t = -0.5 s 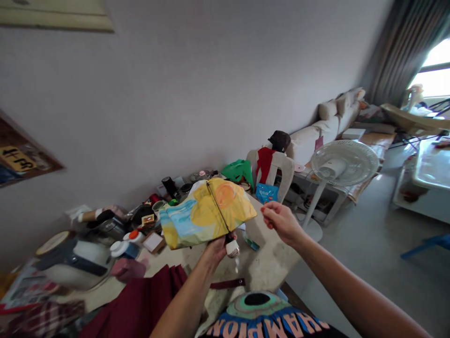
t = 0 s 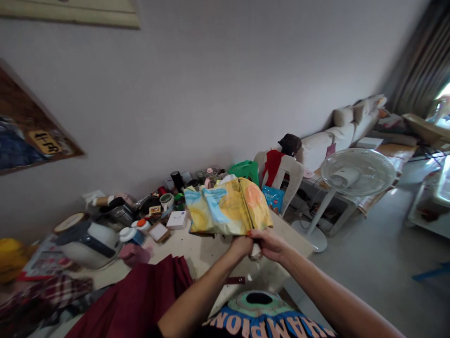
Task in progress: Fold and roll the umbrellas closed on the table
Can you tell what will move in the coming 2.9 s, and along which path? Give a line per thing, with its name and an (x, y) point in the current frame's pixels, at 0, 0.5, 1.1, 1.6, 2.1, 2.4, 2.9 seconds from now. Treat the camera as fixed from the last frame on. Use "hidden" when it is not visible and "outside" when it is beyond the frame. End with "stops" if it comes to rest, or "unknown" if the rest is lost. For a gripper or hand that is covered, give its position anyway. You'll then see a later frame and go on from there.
yellow and blue patterned folding umbrella: (231, 209) (252, 208) (250, 207) (251, 208) (260, 202) (264, 192) (257, 194)

